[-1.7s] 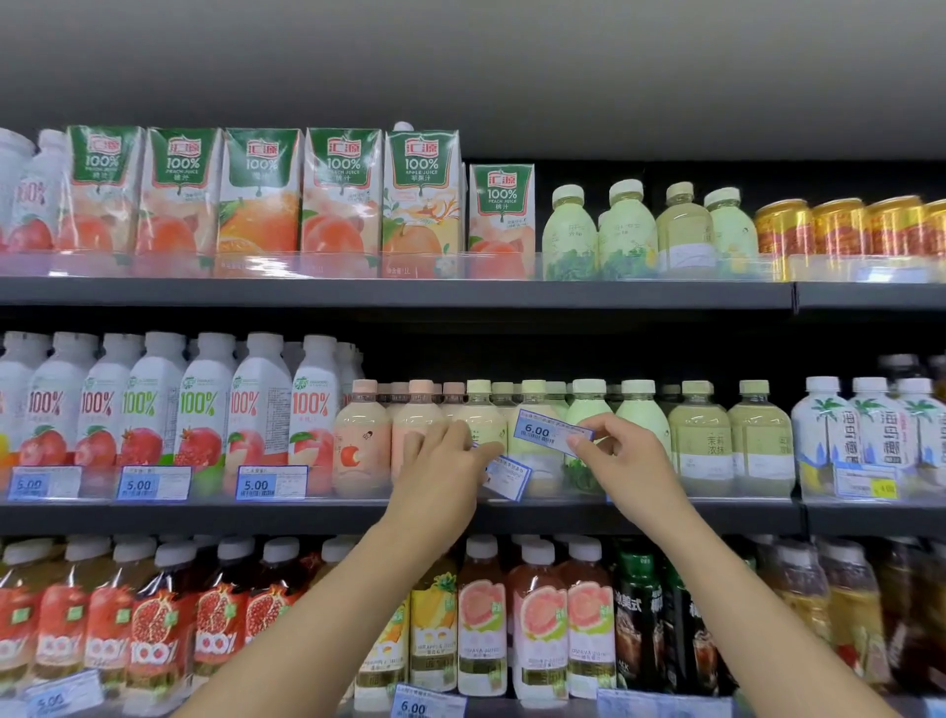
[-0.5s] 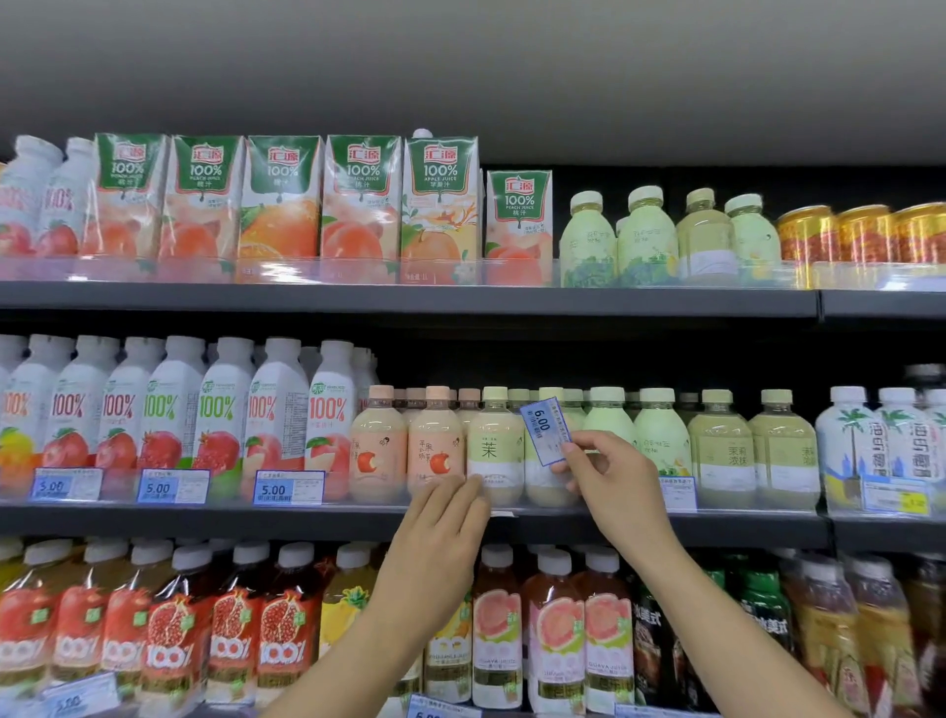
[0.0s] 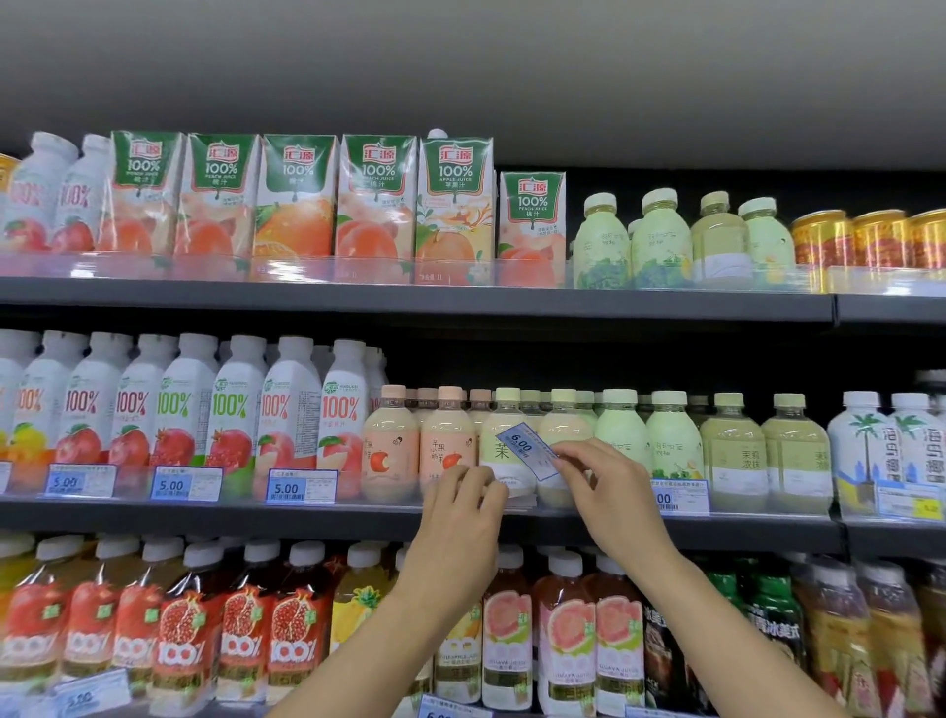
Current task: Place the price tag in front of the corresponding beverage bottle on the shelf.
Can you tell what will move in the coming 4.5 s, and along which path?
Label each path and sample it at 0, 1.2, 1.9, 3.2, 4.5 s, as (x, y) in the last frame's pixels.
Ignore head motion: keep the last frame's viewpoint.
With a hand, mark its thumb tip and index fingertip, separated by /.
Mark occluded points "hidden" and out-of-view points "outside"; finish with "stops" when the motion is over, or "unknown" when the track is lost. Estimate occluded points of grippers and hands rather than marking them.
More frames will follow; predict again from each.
blue 6.00 price tag: (529, 452) (566, 488) (566, 488) (546, 489) (542, 494)
blue 6.00 price tag: (519, 503) (431, 509) (418, 458) (413, 491) (413, 491)
blue 6.00 price tag: hidden hidden (403, 530) (553, 508) (794, 455)
left hand: (479, 532)/(498, 499) (425, 512)/(427, 482) (364, 557)/(374, 532) (542, 506)/(534, 496) (772, 505)/(756, 498)
right hand: (558, 461)/(548, 451) (461, 486)/(450, 474) (447, 453)/(430, 448) (580, 500)/(564, 492) (834, 467)/(816, 456)

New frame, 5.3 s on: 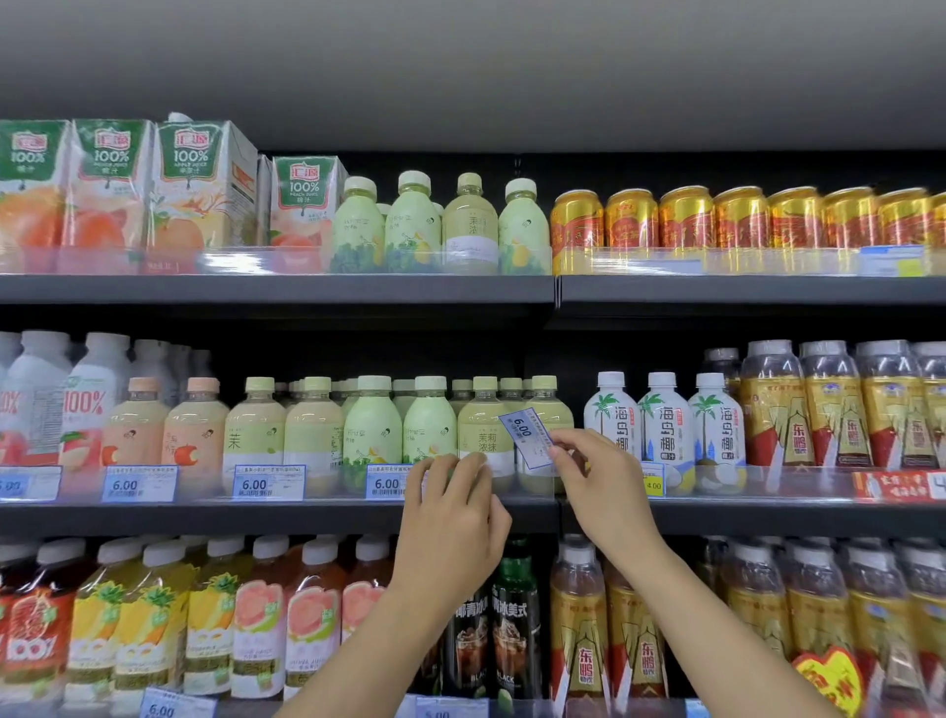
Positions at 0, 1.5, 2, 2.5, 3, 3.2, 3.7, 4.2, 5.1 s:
blue 6.00 price tag: (529, 438) (518, 481) (518, 481) (518, 481) (518, 481) (518, 481) hidden hidden hidden
blue 5.00 price tag: (448, 708) (448, 708) (454, 687) (471, 676) (457, 697) outside outside outside outside
left hand: (490, 495)/(482, 480) (393, 708)/(393, 710) (411, 689)/(416, 663) (441, 671)/(442, 645) (427, 684)/(429, 663) (369, 712)/(369, 693) outside outside outside
right hand: (554, 448)/(545, 435) (490, 693)/(479, 673) (487, 678)/(474, 667) (505, 662)/(491, 651) (471, 687)/(459, 678) (417, 699)/(407, 692) (195, 711)/(189, 705) (10, 697)/(13, 688) outside

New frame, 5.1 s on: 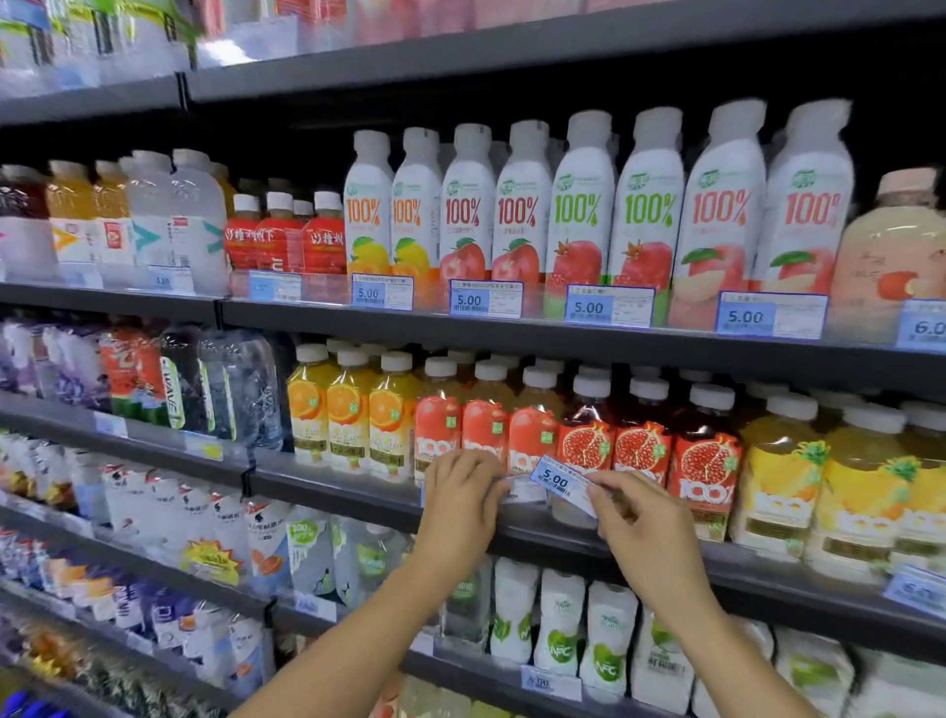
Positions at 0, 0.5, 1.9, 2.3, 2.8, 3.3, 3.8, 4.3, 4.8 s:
blue 5.00 price tag: (568, 486) (514, 476) (490, 471) (483, 466) (475, 466) (476, 466) (477, 499) hidden hidden
blue 5.00 price tag: (523, 487) (462, 503) (471, 531) (472, 533) (470, 534) (467, 525) (464, 516) (460, 506) (465, 498)
left hand: (504, 478)/(505, 479) (428, 511)/(438, 492) (433, 542)/(447, 523) (426, 547)/(449, 529) (425, 547)/(441, 537) (430, 524)/(451, 509) (437, 517)/(448, 511) (453, 494)/(461, 490) (453, 499)/(454, 470)
right hand: (593, 494)/(584, 478) (535, 487)/(528, 472) (514, 481)/(505, 478) (505, 485)/(496, 483) (496, 488)/(485, 486) (494, 486)/(483, 476) (518, 535)/(485, 487) (468, 500)/(468, 460) (487, 501)/(484, 471)

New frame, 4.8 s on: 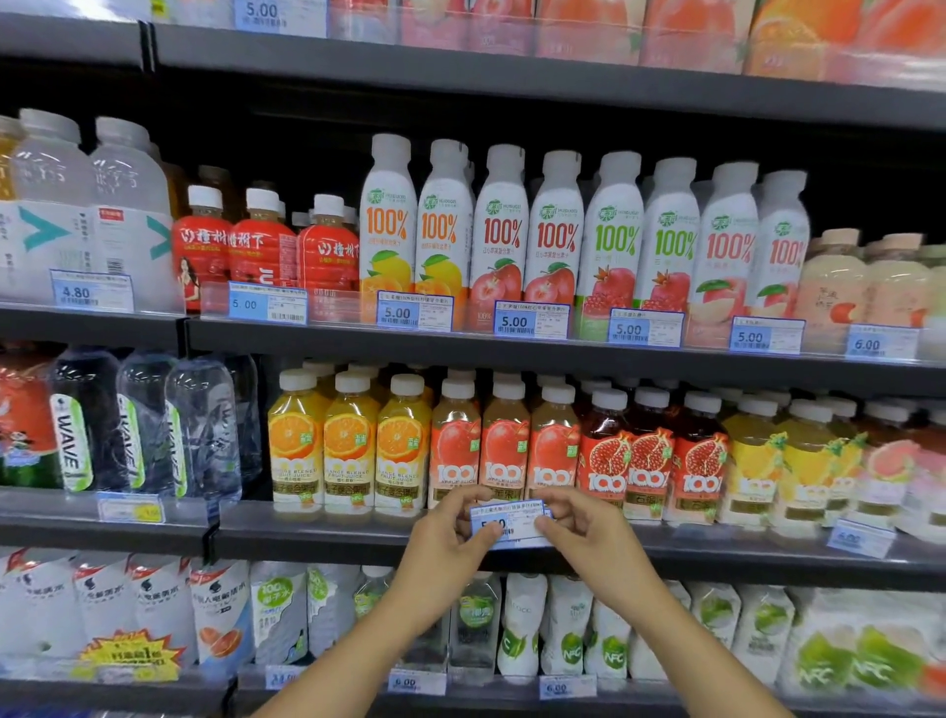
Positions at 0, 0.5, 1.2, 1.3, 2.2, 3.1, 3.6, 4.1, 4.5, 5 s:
blue 5.00 price tag: (862, 539) (862, 539) (862, 539) (862, 539) (872, 545) hidden hidden hidden hidden (710, 504)
blue 5.00 price tag: (510, 523) (519, 547) (714, 535) (758, 537) outside (881, 520) (830, 503) (813, 547) (806, 546) (797, 545)
blue 5.00 price tag: hidden hidden hidden hidden (882, 565) (860, 572) (848, 576) (849, 577) hidden hidden
left hand: (500, 526)/(497, 496) (505, 547)/(500, 521) (712, 542)/(717, 524) (756, 542)/(763, 523) (849, 538)/(859, 538) (817, 599)/(822, 583) (809, 598)/(827, 565) (810, 589)/(831, 565) (773, 567)/(776, 561) (689, 543)/(688, 542)
right hand: (537, 522)/(530, 493) (537, 541)/(529, 523) (749, 532)/(741, 519) (794, 534)/(789, 524) outside outside/(938, 542) (892, 520)/(887, 516) (860, 554)/(841, 534) (813, 530)/(788, 506) (738, 501)/(720, 495)

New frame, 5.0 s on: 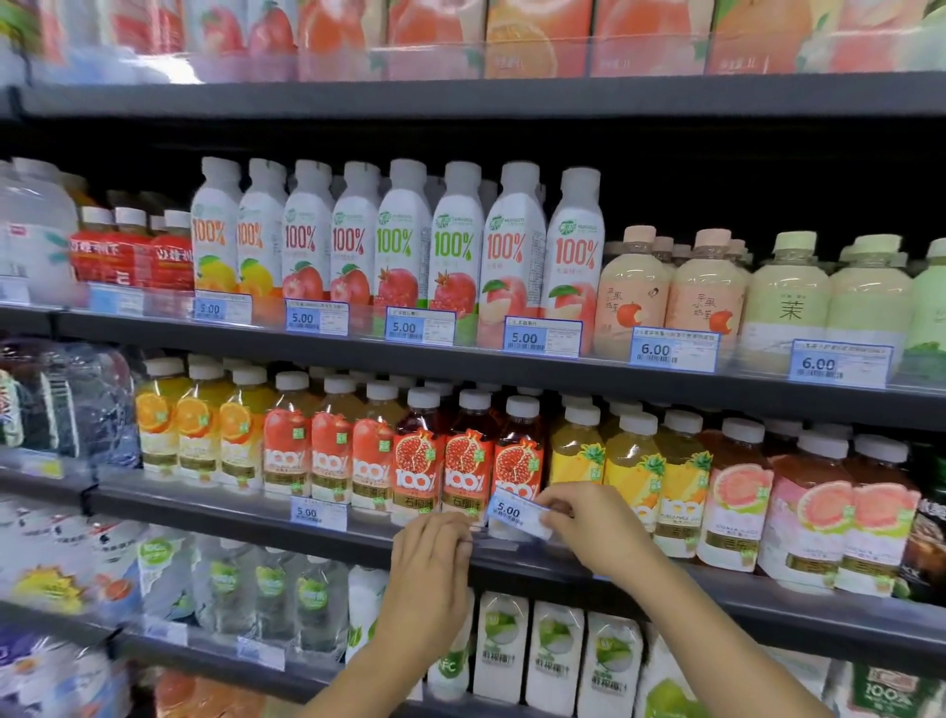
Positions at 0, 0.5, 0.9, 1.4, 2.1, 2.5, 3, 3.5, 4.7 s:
blue 5.00 price tag: (520, 512) (529, 511) (598, 508) outside outside outside outside outside outside
blue 5.00 price tag: hidden hidden hidden (827, 638) (835, 645) (848, 634) (846, 624) (842, 641) outside
left hand: (460, 545)/(469, 546) (470, 548)/(477, 547) (535, 555)/(544, 550) (793, 640)/(790, 631) (793, 643)/(804, 618) (798, 629)/(812, 615) (802, 608)/(806, 602) (794, 638)/(809, 614) (902, 606)/(907, 620)
right hand: (542, 512)/(530, 504) (549, 505)/(536, 497) (611, 510)/(598, 507) (879, 556)/(866, 547) (900, 582)/(886, 578) (891, 588)/(867, 561) (882, 612)/(854, 582) outside/(908, 558) outside

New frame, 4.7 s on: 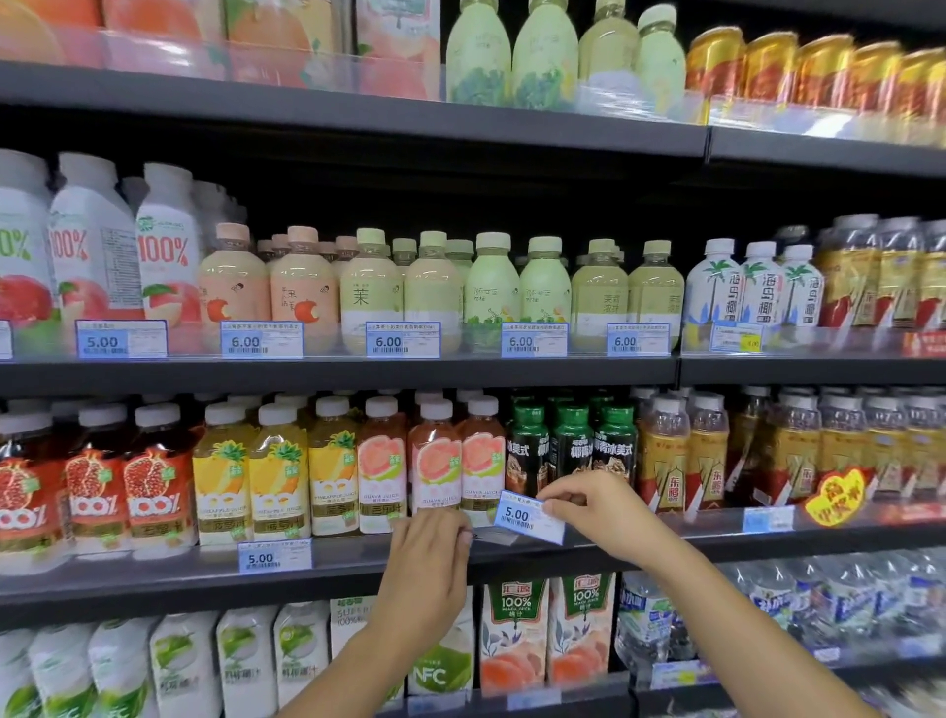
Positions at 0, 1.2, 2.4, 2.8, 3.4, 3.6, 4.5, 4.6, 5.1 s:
blue 5.00 price tag: (529, 517) outside outside outside hidden hidden outside stops
blue 5.00 price tag: (495, 536) hidden outside outside outside outside outside outside outside
left hand: (462, 532)/(468, 542) outside outside outside outside outside outside outside outside
right hand: (547, 502)/(534, 497) outside outside outside outside outside outside outside (35, 661)/(16, 656)

